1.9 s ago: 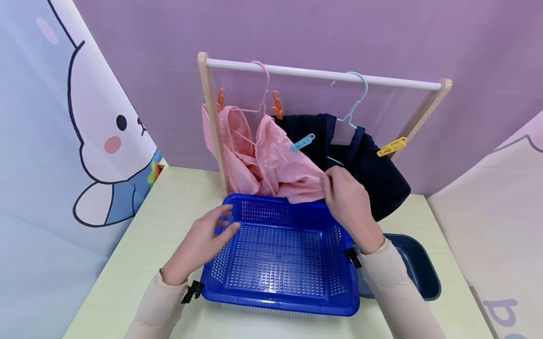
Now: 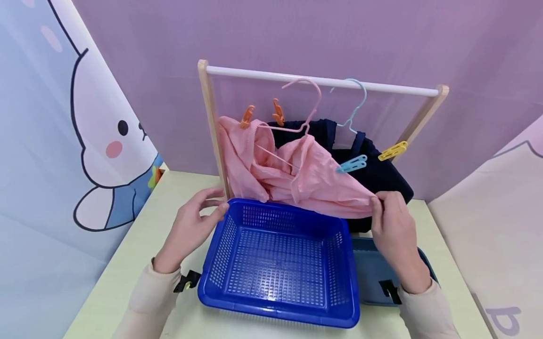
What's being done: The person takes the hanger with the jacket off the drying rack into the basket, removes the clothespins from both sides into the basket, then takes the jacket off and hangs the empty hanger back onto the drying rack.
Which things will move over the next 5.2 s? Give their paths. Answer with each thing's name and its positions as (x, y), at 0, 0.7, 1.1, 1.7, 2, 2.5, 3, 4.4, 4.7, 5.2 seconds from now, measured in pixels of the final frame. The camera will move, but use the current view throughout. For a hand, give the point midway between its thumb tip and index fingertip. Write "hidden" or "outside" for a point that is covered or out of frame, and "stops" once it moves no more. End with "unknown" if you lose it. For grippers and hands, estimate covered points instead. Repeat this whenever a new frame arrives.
pink jacket: (290, 177) (293, 188) (293, 191) (284, 205) (283, 212) (282, 220) (279, 222) stops
pink wire hanger: (300, 133) (308, 162) (300, 167) (293, 212) (282, 227) (269, 244) (268, 255) (265, 254) (265, 245) (270, 242)
light blue clothespin: (352, 165) (364, 188) (360, 190) (357, 225) (348, 234) (340, 253) (338, 266) (337, 265) (335, 254) (335, 249)
orange clothespin: (247, 117) (245, 151) (236, 163) (229, 214) (230, 226) (230, 246) (228, 258) (221, 270) stops
left hand: (223, 197) (217, 150) (212, 165) (204, 218) (204, 235) (208, 253) (208, 257) (217, 254) stops
right hand: (373, 198) (388, 214) (386, 216) (382, 247) (374, 259) (368, 276) (364, 284) (364, 280) (360, 276) (353, 248)

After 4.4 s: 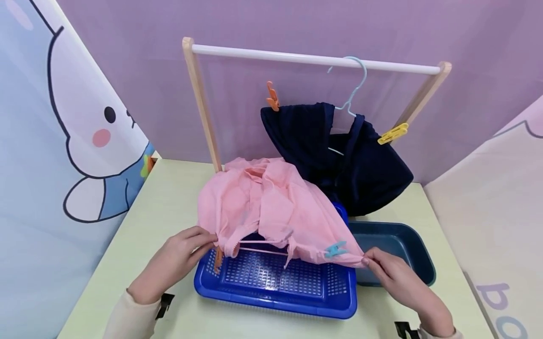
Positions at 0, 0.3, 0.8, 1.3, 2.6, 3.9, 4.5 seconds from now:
pink wire hanger: (262, 242) (263, 233) (267, 229) stops
light blue clothespin: (335, 250) (334, 240) (333, 235) (333, 235) (374, 227) (366, 243) (366, 243)
right hand: (362, 264) (358, 261) (351, 234) (341, 231) (380, 230) (383, 234) (335, 234)

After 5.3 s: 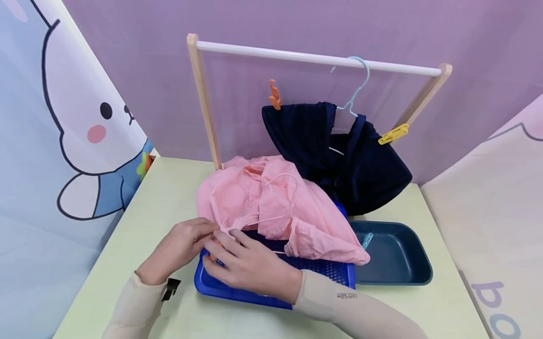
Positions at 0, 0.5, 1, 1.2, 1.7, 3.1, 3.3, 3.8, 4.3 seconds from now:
orange clothespin: (212, 258) (212, 257) (210, 261) (210, 262) (206, 264) (213, 241) (212, 237) stops
right hand: (209, 260) (207, 255) (207, 255) (207, 255) (207, 251) (211, 236) stops

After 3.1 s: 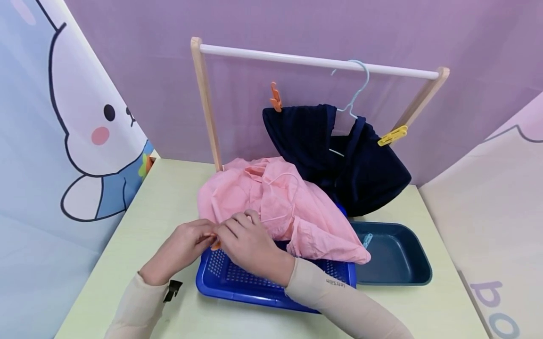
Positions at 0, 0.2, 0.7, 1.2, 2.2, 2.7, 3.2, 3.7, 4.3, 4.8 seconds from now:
pink jacket: (277, 207) (277, 207) (277, 207) (277, 207) (276, 195) (275, 207) stops
pink wire hanger: (277, 218) (278, 218) (277, 217) (277, 217) (253, 241) (270, 221) (271, 222) (271, 221) (272, 221) (278, 233)
orange clothespin: (215, 242) (214, 237) (213, 234) (216, 234) (259, 222) (358, 212) (385, 237) (372, 250) stops
left hand: (218, 238) (218, 237) (217, 237) (218, 236) (219, 236) (219, 236) (219, 237) (218, 237) (224, 239) (251, 233)
right hand: (213, 236) (212, 233) (212, 237) (209, 236) (254, 228) (351, 218) (380, 241) (375, 239) (349, 248) (350, 250)

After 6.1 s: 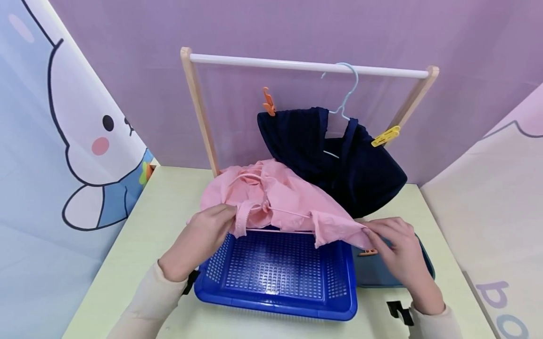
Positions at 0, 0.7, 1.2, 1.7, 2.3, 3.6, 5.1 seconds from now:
pink jacket: (278, 199) (279, 200) (279, 201) (280, 216) (279, 217) (275, 214) (273, 221)
pink wire hanger: (266, 210) (253, 209) (247, 203) (255, 210) (265, 216) (287, 227) (337, 181)
left hand: (237, 217) (222, 217) (217, 213) (224, 218) (233, 223) (245, 235) (198, 251)
right hand: (362, 230) (367, 240) (351, 254) (343, 256) (350, 243) (310, 229) (361, 189)

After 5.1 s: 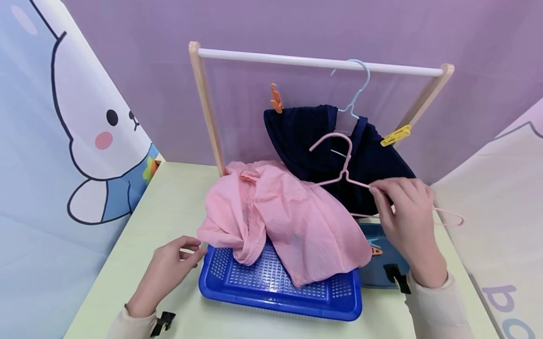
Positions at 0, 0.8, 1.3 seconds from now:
pink wire hanger: (345, 181) (320, 138) (303, 112)
right hand: (369, 189) (342, 143) (326, 117)

